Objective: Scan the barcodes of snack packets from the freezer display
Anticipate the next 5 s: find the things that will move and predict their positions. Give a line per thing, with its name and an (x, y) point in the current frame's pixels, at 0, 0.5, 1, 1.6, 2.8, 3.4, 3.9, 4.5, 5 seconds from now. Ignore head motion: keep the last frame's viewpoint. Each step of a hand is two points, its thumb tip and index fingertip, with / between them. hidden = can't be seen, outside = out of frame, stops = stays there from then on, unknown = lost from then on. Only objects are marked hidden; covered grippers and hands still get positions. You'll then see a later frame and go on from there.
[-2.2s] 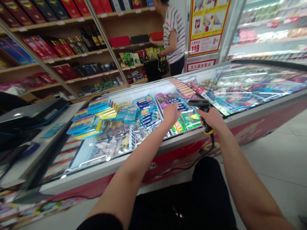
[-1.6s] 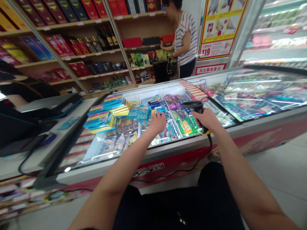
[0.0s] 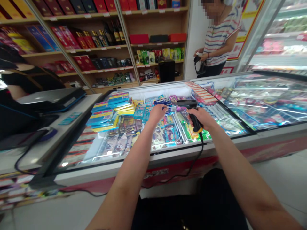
black and yellow barcode scanner: (191, 110) (189, 113) (190, 113) (213, 111) (203, 113) (185, 117) (189, 116) (193, 116) (193, 117)
dark blue snack packet: (170, 109) (168, 108) (168, 109) (184, 103) hidden hidden hidden hidden hidden
left hand: (167, 109)/(168, 108) (164, 108)/(165, 109) (165, 109)/(165, 109) (180, 105)/(180, 104) (171, 107)/(171, 105) (168, 117)/(166, 113) (170, 117)/(166, 115) (167, 114)/(166, 113) (167, 113)/(166, 113)
right hand: (186, 111)/(190, 115) (181, 114)/(188, 119) (184, 115)/(190, 122) (206, 111)/(211, 117) (195, 114)/(201, 119) (179, 118)/(184, 122) (182, 117)/(188, 122) (186, 119)/(191, 122) (186, 120)/(192, 125)

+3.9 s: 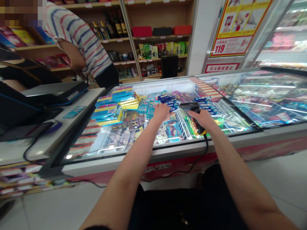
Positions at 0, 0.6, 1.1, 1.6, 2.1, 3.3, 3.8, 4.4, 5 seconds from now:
black and yellow barcode scanner: (194, 112) (198, 112) (198, 112) (198, 113) (200, 114) (240, 111) (228, 112) (193, 112) (196, 111)
dark blue snack packet: (172, 109) (174, 108) (174, 108) (175, 107) (176, 108) (203, 100) (203, 100) (203, 100) hidden
left hand: (173, 112)/(169, 111) (171, 109)/(170, 108) (171, 109)/(170, 108) (171, 109)/(170, 108) (172, 109)/(171, 108) (200, 101)/(200, 97) (188, 102)/(186, 98) (171, 110)/(169, 108) (173, 110)/(171, 110)
right hand: (187, 113)/(193, 117) (190, 114)/(196, 118) (191, 115)/(197, 120) (191, 116)/(197, 121) (194, 116)/(199, 121) (230, 112)/(235, 116) (219, 113)/(224, 117) (185, 115)/(190, 118) (188, 113)/(193, 117)

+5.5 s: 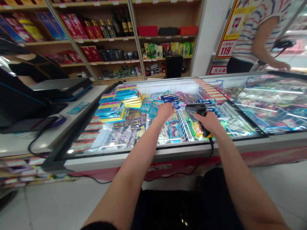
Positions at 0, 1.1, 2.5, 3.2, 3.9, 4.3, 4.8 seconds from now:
black and yellow barcode scanner: (201, 112) (201, 114) (234, 112) (243, 114) (208, 109) (211, 110) (209, 112)
dark blue snack packet: (178, 106) (178, 106) (204, 103) (209, 104) hidden hidden hidden
bunch of dark blue snack packets: (169, 98) (169, 98) (169, 98) (169, 98) (172, 98) (174, 99) (181, 106)
left hand: (175, 109)/(173, 109) (173, 107)/(171, 108) (201, 105)/(199, 103) (209, 106)/(206, 103) (179, 105)/(168, 94) (179, 108)/(173, 92) (184, 119)/(179, 100)
right hand: (193, 116)/(198, 119) (194, 116)/(199, 122) (224, 114)/(228, 118) (232, 115)/(236, 119) (201, 112)/(206, 117) (203, 112)/(208, 117) (200, 114)/(206, 120)

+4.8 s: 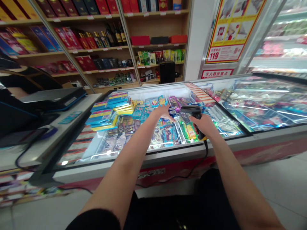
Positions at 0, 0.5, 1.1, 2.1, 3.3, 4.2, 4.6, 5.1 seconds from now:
black and yellow barcode scanner: (196, 116) (192, 118) (190, 115) (191, 116) (228, 118) (198, 118) (191, 117) (189, 116)
dark blue snack packet: hidden (168, 110) (169, 110) (169, 109) (200, 108) hidden hidden hidden
left hand: (175, 123)/(171, 105) (164, 114)/(163, 110) (167, 110)/(167, 109) (165, 109)/(164, 107) (198, 111)/(196, 110) (175, 123)/(169, 122) (172, 121)/(170, 121) (162, 111)/(162, 111)
right hand: (189, 118)/(194, 123) (185, 120)/(190, 124) (183, 119)/(188, 122) (184, 119)/(189, 124) (219, 119)/(224, 123) (190, 120)/(195, 125) (184, 120)/(189, 124) (182, 119)/(188, 124)

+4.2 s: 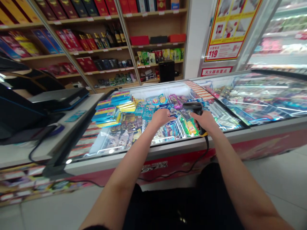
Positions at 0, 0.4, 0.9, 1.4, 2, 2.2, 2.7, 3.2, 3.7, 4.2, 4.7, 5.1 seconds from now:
black and yellow barcode scanner: (197, 112) (191, 112) (189, 111) (187, 112) (187, 113) (188, 113) (188, 113) (192, 113) (224, 112) (230, 112) (220, 113) (200, 113)
dark blue snack packet: (166, 107) (167, 107) (166, 106) (165, 107) (166, 107) (167, 107) (166, 107) (170, 106) (199, 106) (203, 107) (199, 109) hidden
left hand: (175, 118)/(170, 118) (172, 116)/(171, 117) (163, 107)/(163, 108) (162, 107)/(162, 108) (162, 107)/(162, 108) (162, 107)/(162, 108) (163, 107)/(162, 107) (166, 106)/(166, 106) (197, 109)/(195, 108) (199, 109)/(198, 106) (194, 107)/(191, 105) (167, 107)/(168, 108)
right hand: (190, 115)/(195, 119) (184, 115)/(188, 118) (182, 114)/(187, 118) (180, 115)/(185, 119) (181, 115)/(185, 119) (181, 115)/(186, 119) (181, 115)/(186, 120) (185, 116)/(190, 120) (215, 113)/(219, 117) (221, 114)/(225, 118) (211, 115)/(216, 118) (192, 116)/(197, 120)

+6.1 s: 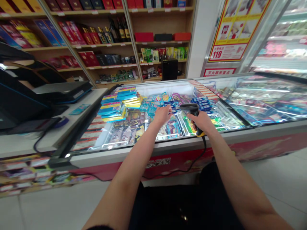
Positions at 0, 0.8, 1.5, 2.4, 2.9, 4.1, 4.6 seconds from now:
black and yellow barcode scanner: (194, 113) (195, 114) (197, 114) (236, 113) (231, 114) (193, 110) (195, 111)
dark blue snack packet: (174, 110) (172, 107) (173, 106) (205, 107) (202, 108) hidden hidden
dark blue snack packet: hidden hidden hidden (171, 108) (171, 108) (173, 109) (177, 111)
left hand: (172, 115)/(171, 112) (170, 109)/(168, 109) (171, 109)/(169, 109) (206, 109)/(206, 106) (204, 110)/(203, 105) (173, 113)/(170, 111) (178, 114)/(175, 114)
right hand: (186, 116)/(191, 118) (188, 116)/(192, 120) (190, 116)/(194, 120) (226, 113)/(231, 117) (221, 115)/(226, 119) (186, 113)/(190, 116) (187, 114)/(192, 117)

